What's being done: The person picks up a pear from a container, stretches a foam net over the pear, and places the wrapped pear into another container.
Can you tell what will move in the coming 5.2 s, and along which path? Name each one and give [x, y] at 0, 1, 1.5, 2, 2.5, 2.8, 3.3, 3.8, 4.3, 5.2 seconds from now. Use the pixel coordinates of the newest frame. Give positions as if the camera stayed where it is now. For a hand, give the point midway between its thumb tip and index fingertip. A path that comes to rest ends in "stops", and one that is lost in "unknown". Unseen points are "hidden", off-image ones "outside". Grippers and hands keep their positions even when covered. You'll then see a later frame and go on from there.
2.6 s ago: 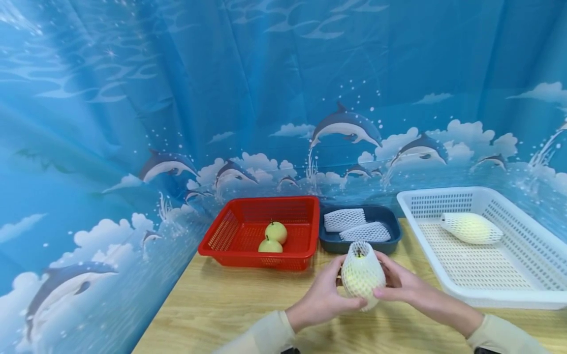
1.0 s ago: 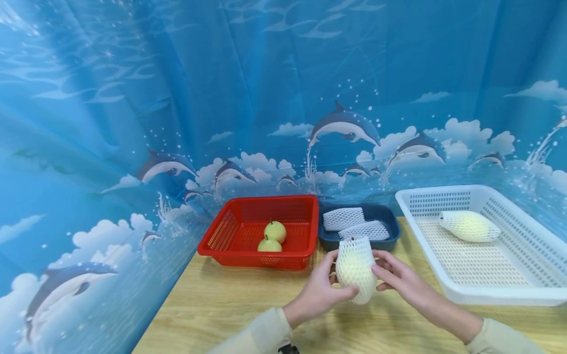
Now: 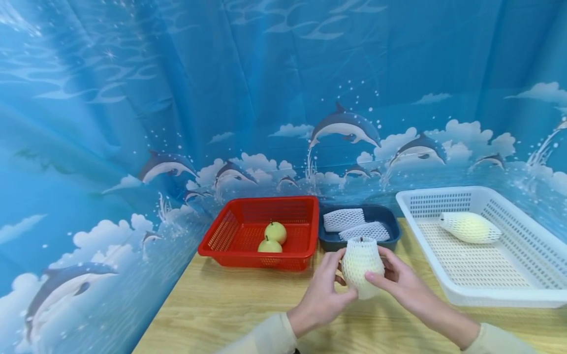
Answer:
yellow pear in white foam net: [362, 267] [356, 269] [362, 263] [359, 264] [356, 265] [361, 269] [365, 269] [374, 269] [396, 256] [433, 208]
left hand: [355, 269] [352, 269] [352, 263] [363, 266] [358, 267] [357, 269] [363, 272] [375, 273] [399, 274] [448, 278]
right hand: [367, 259] [367, 261] [370, 259] [366, 262] [368, 262] [367, 262] [369, 264] [376, 264] [395, 247] [431, 202]

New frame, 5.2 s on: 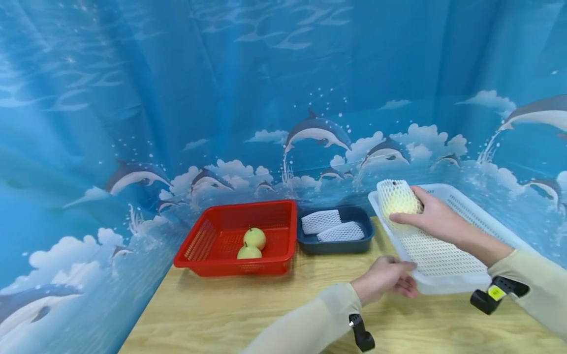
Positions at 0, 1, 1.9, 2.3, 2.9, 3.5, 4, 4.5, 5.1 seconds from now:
yellow pear in white foam net: [400, 205] [400, 212] [397, 216] stops
left hand: [416, 269] [419, 270] [420, 269] [420, 269] [420, 270] [420, 269] [419, 271] [397, 270] [353, 276]
right hand: [397, 199] [397, 212] [391, 215] [391, 215] [393, 210] [393, 233] [394, 267] [390, 284] [383, 289]

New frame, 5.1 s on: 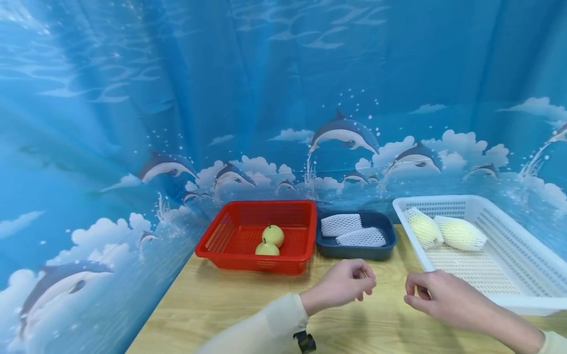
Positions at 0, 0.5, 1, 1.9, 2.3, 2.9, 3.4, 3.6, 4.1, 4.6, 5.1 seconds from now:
left hand: [374, 283] [302, 260] [238, 245] [202, 250] stops
right hand: [406, 300] [398, 300] [392, 298] [389, 295] [382, 290] [348, 267] [314, 245] [302, 238] [282, 226] [270, 227] [267, 238]

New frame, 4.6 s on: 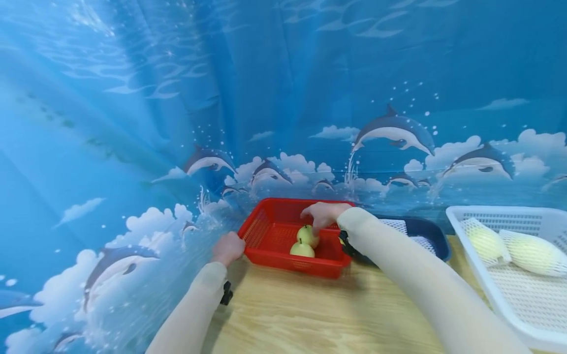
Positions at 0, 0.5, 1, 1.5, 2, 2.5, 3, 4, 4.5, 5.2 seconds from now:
yellow pear: [308, 236] [308, 238] [321, 242] [323, 243] [323, 238] [327, 233] [344, 239] [405, 280] [410, 300] [404, 304]
right hand: [306, 228] [303, 238] [314, 243] [318, 246] [315, 240] [320, 237] [339, 245] [403, 285] [407, 301] [399, 307]

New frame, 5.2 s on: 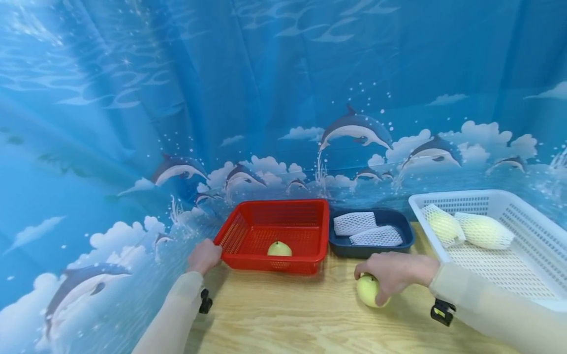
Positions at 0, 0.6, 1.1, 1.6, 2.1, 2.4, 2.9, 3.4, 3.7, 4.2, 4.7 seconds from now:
white foam net sleeve: [376, 237] [376, 237] [376, 237] [376, 237] [376, 237] [370, 239] [371, 235] [362, 223] [351, 231] [339, 260] [343, 287]
left hand: [216, 253] [226, 236] [262, 239] [290, 253] [304, 266] [309, 270] [310, 271] [315, 272] [320, 264] [332, 250] [347, 259]
right hand: [369, 294] [373, 282] [379, 260] [377, 236] [378, 232] [381, 237] [384, 231] [378, 220] [371, 227] [355, 249] [350, 266]

